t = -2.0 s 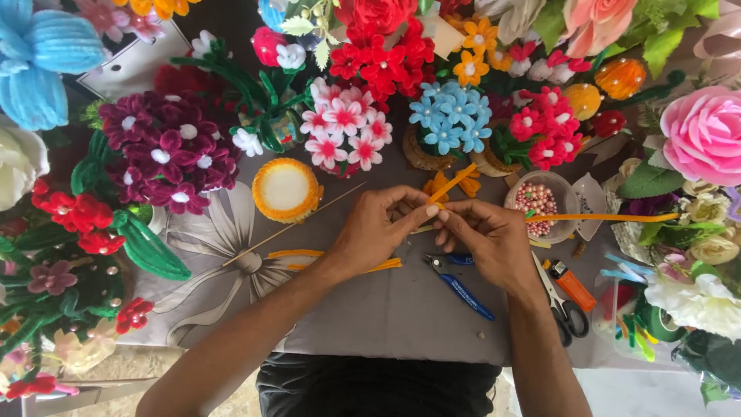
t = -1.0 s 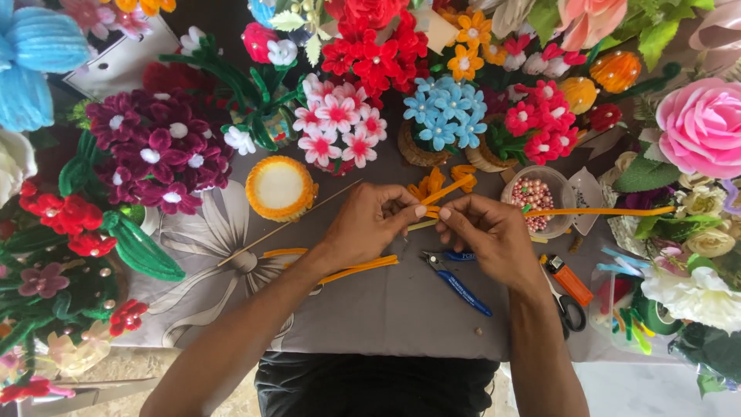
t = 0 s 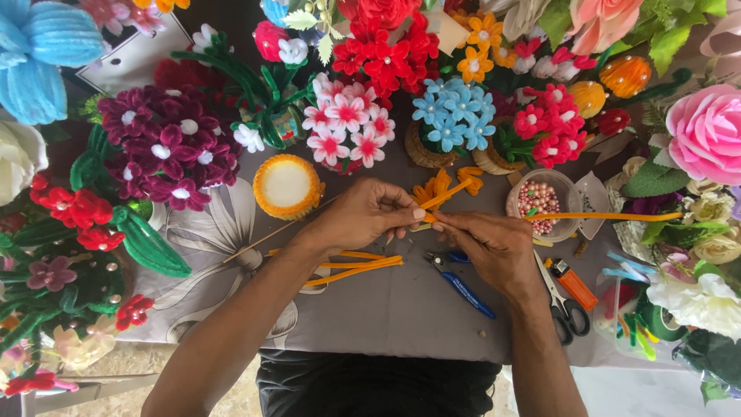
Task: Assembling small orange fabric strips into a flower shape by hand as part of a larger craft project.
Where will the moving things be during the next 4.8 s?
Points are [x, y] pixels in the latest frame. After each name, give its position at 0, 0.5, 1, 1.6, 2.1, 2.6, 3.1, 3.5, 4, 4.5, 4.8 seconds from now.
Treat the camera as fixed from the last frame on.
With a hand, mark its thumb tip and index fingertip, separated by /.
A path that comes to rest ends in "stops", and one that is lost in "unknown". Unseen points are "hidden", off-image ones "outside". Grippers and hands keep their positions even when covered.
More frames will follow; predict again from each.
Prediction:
orange pipe cleaner petal: [437, 204] [447, 216] [451, 209] [438, 204] [435, 205] [433, 210] [431, 211] [428, 211] [427, 221] [430, 224] [435, 223]
left hand: [419, 217]/[421, 219] [432, 226]/[434, 224] [435, 218]/[437, 211] [430, 207]/[429, 201] [431, 205]/[431, 202] [431, 210]/[432, 203] [429, 206]/[433, 207] [421, 206]/[429, 208] [427, 212]/[430, 215] [431, 212]/[435, 215] [432, 210]/[445, 212]
right hand: [442, 225]/[433, 216] [459, 208]/[459, 203] [466, 203]/[466, 195] [453, 208]/[443, 192] [448, 210]/[447, 206] [442, 210]/[442, 210] [442, 211]/[442, 211] [438, 212]/[437, 209] [436, 219]/[439, 218] [440, 213]/[438, 215] [447, 213]/[444, 221]

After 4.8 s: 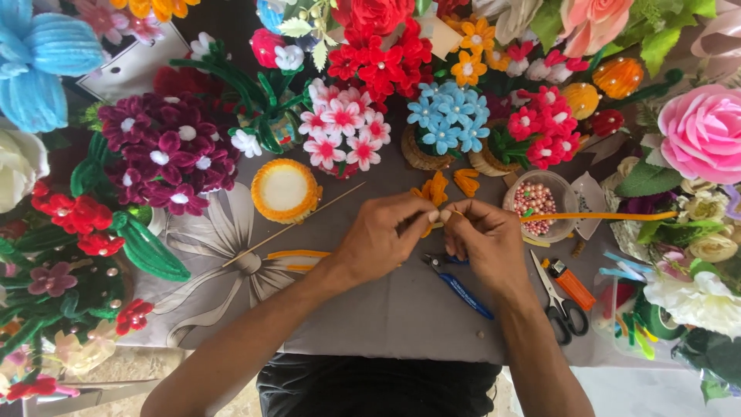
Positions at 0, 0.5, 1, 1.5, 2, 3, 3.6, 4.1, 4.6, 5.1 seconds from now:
orange pipe cleaner petal: [432, 225] [420, 225] [426, 227] [432, 209] [428, 211] [420, 212] [424, 211] [433, 207] stops
left hand: [428, 211]/[441, 213] [423, 218]/[425, 223] [428, 212]/[434, 216] [424, 201]/[431, 201] [424, 203]/[430, 207] [423, 198]/[427, 207] [428, 201]/[431, 199] [431, 207]/[433, 196] [433, 212]/[434, 199] [426, 197]/[425, 191]
right hand: [443, 215]/[441, 222] [434, 221]/[431, 216] [437, 213]/[437, 217] [444, 209]/[441, 212] [443, 210]/[438, 215] [439, 213]/[433, 205] [440, 210]/[435, 208] [446, 209]/[443, 210] [440, 214]/[435, 216] [432, 220]/[439, 196]

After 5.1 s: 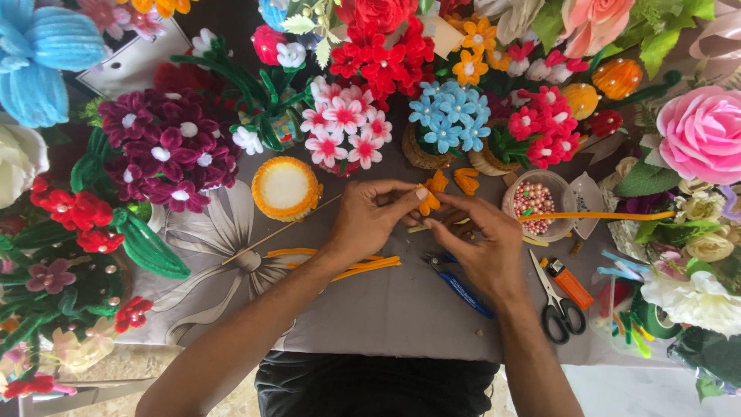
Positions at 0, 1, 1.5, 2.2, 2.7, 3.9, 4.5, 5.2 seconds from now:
orange pipe cleaner strip: [359, 268] [359, 268] [359, 268] [354, 268] [420, 206] [433, 195] stops
left hand: [425, 195]/[425, 189] [429, 195]/[429, 188] [425, 194]/[426, 187] [416, 182]/[422, 183] [427, 205]/[430, 202] [423, 190]/[434, 192] [420, 189]/[425, 192] [427, 191]/[433, 193]
right hand: [431, 219]/[438, 194] [437, 211]/[433, 218] [442, 200]/[434, 205] [398, 267]/[390, 257] [429, 212]/[427, 205] [444, 195]/[442, 197] [441, 194]/[438, 194] [443, 192]/[444, 190]

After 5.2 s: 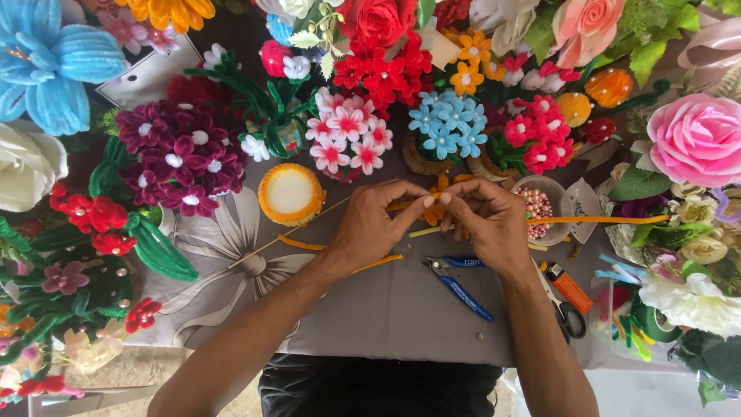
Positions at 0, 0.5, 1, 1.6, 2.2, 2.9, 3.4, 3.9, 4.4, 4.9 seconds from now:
orange pipe cleaner strip: [433, 196] [427, 192] [454, 192] [434, 229] [433, 225] [431, 224] [432, 201] stops
left hand: [428, 196]/[434, 198] [422, 195]/[429, 191] [419, 199]/[428, 182] [433, 216]/[441, 229] [429, 220]/[445, 220] [439, 206]/[447, 219] [428, 200]/[437, 214] stops
right hand: [444, 198]/[444, 196] [473, 183]/[474, 181] [524, 178]/[523, 178] [448, 207]/[451, 200] [444, 210]/[448, 203] [444, 204]/[447, 205] [437, 208]/[440, 202] stops

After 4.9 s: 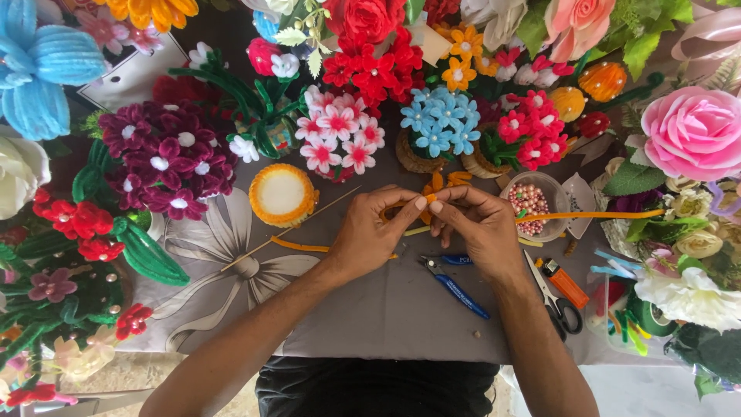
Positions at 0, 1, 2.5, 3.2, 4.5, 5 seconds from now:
orange pipe cleaner strip: [426, 199] [430, 198] [439, 193] [445, 195] [434, 190] [435, 193]
left hand: [421, 198]/[431, 207] [425, 212]/[425, 178] [411, 201]/[424, 193] [426, 218]/[429, 207] [419, 207]/[422, 208] [420, 209]/[423, 207]
right hand: [433, 207]/[432, 201] [458, 189]/[456, 190] [466, 186]/[464, 186] [453, 200]/[454, 190] [444, 205]/[449, 199] [427, 209]/[429, 212]

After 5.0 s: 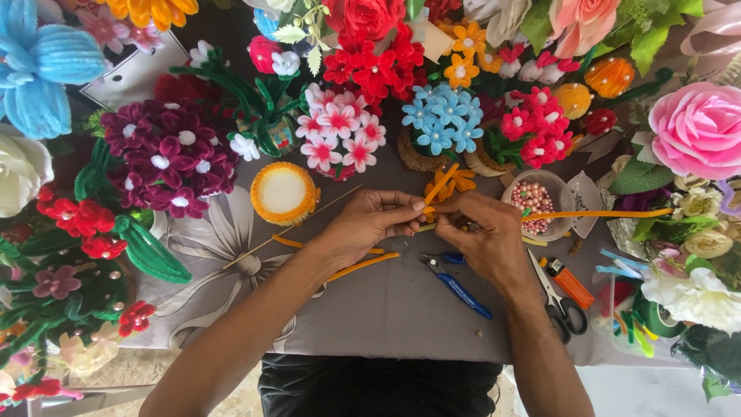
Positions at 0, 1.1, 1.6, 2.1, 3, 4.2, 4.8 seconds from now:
orange pipe cleaner strip: [438, 191] [438, 198] [436, 195] [436, 202] [434, 200] [449, 203] [441, 196]
right hand: [430, 208]/[432, 211] [439, 210]/[432, 212] [439, 209]/[433, 203] [428, 219]/[424, 210] [427, 217]/[424, 210] [434, 217]/[439, 230] [435, 216]/[431, 215]

